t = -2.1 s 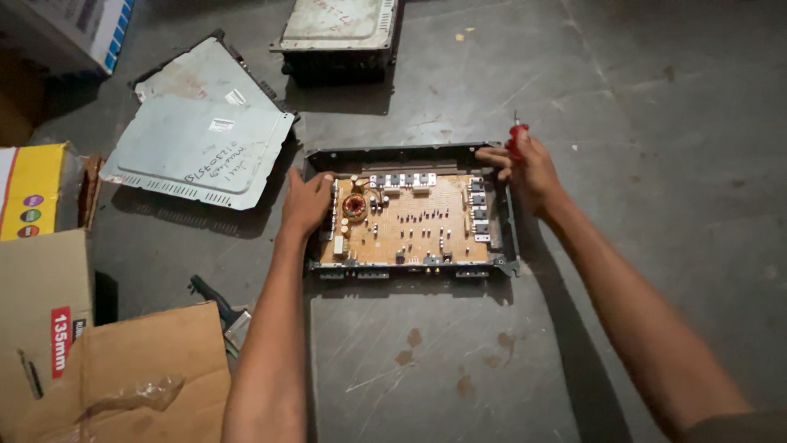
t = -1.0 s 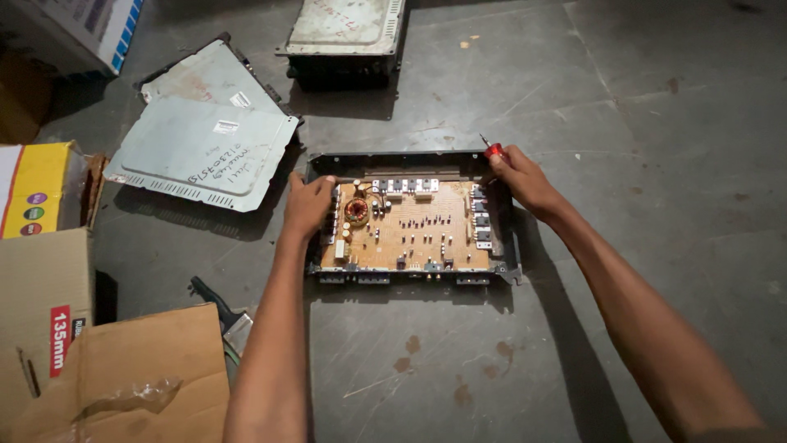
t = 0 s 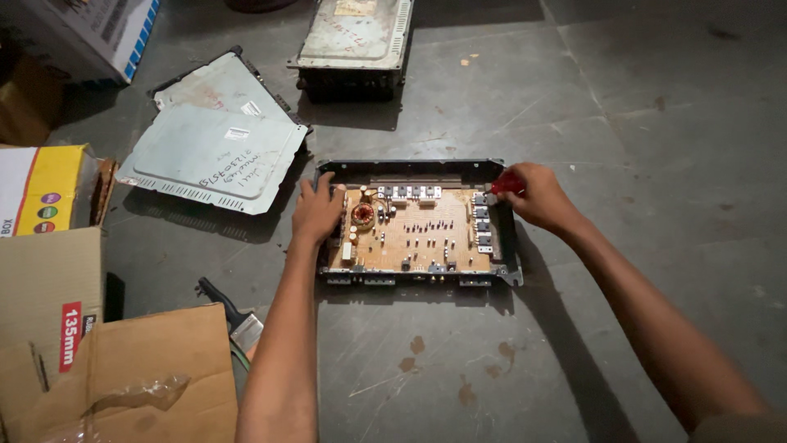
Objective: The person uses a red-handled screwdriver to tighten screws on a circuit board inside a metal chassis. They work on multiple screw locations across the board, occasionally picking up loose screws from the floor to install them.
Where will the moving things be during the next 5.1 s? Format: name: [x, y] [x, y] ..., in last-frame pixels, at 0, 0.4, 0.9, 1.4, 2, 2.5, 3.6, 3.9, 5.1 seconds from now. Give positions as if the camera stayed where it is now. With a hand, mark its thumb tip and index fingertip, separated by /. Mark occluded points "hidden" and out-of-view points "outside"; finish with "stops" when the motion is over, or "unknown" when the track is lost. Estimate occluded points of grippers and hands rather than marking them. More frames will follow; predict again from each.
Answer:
red-handled screwdriver: [507, 183] [505, 180] hidden hidden hidden hidden hidden hidden [522, 173]
left hand: [342, 189]/[330, 173] [344, 190]/[332, 174] [345, 191]/[329, 171] [349, 193]/[329, 168] [340, 163]/[315, 114] outside [100, 95]/outside [157, 95]/outside [461, 176]/[444, 134]
right hand: [504, 195]/[504, 185] [503, 193]/[505, 179] [475, 197]/[474, 175] [491, 206]/[470, 177] [474, 193]/[478, 179] [477, 186]/[475, 171] [467, 191]/[467, 164] [476, 181]/[475, 167] [507, 181]/[527, 158]

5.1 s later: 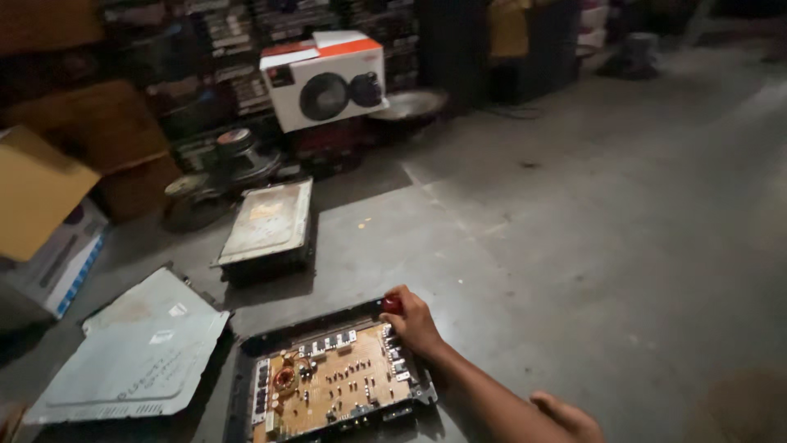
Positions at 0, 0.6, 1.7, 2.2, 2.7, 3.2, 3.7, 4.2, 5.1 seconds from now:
left hand: [304, 318]/[291, 295] [415, 359]/[402, 340] [384, 317]/[380, 299] [385, 316]/[381, 302] [385, 318]/[381, 302] [388, 314]/[382, 301] [387, 317]/[381, 302] [387, 313]/[383, 302] [383, 308]/[378, 302]

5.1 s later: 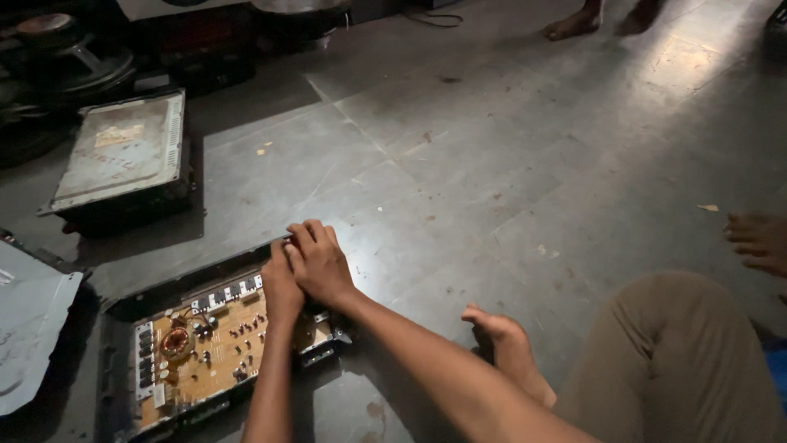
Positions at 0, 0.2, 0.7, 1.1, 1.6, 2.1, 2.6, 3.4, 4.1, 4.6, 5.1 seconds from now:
left hand: [293, 250]/[287, 243] [298, 253]/[282, 247] [300, 251]/[295, 246] [304, 253]/[297, 246] [304, 258]/[297, 248] [302, 258]/[298, 255] [295, 256]/[292, 254] [300, 254]/[296, 250] [298, 252]/[292, 239] stops
right hand: [294, 250]/[292, 229] [295, 250]/[297, 227] [298, 249]/[301, 230] [305, 253]/[299, 225] [307, 254]/[297, 224] [295, 245]/[294, 228] [296, 252]/[286, 226] [294, 245]/[299, 232] [295, 243]/[304, 229] [291, 244]/[308, 234] [289, 242]/[290, 233]

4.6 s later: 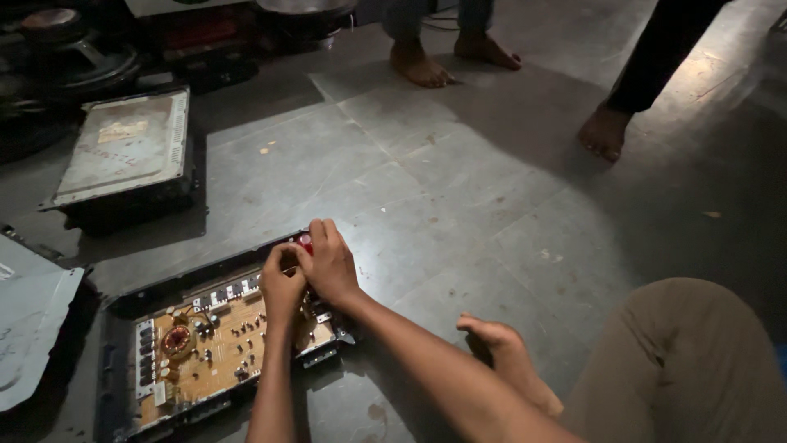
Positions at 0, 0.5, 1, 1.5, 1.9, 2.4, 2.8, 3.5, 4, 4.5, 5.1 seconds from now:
red-handled screwdriver: [304, 242] [292, 244] [292, 243] [290, 243] [289, 242] [297, 242] [295, 247] [284, 247] [293, 239] stops
right hand: [293, 245]/[311, 235] [292, 243]/[294, 234] [291, 247]/[297, 236] [290, 248]/[292, 234] [291, 247]/[290, 230] [294, 241]/[298, 230] [300, 246]/[288, 228] [293, 258]/[278, 231] [297, 244]/[291, 224] stops

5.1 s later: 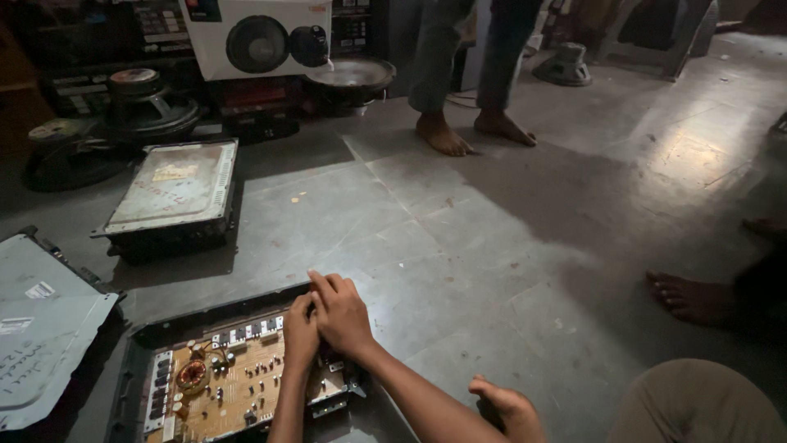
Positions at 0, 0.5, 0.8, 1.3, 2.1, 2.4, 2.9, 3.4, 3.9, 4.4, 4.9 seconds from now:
red-handled screwdriver: [316, 289] [317, 288] [317, 287] [312, 292] [308, 303] [313, 301] [310, 299] [318, 297] [320, 296] [325, 294] [327, 295]
left hand: [316, 304]/[315, 290] [320, 300]/[314, 289] [316, 306]/[315, 291] [314, 309]/[313, 293] [123, 348]/[118, 346] outside [112, 433]/[102, 437] outside outside outside outside
right hand: [315, 295]/[313, 274] [319, 292]/[314, 275] [316, 293]/[316, 277] [310, 297]/[313, 282] [304, 306]/[311, 298] [305, 305]/[313, 296] [306, 305]/[312, 295] [313, 299]/[320, 289] [313, 298]/[321, 292] [322, 299]/[332, 295] [325, 300]/[335, 293]

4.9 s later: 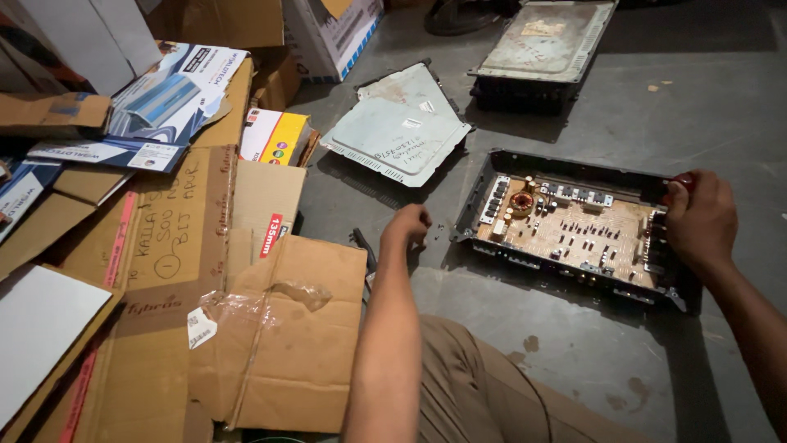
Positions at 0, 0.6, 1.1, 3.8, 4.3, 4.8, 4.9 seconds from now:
red-handled screwdriver: [681, 183] [680, 184] [681, 183] hidden hidden hidden [733, 190]
left hand: [422, 237]/[426, 224] [441, 234]/[439, 222] [438, 220]/[437, 214] [371, 223]/[349, 219] [377, 223]/[376, 221] [389, 220]/[384, 218] [389, 220]/[384, 218]

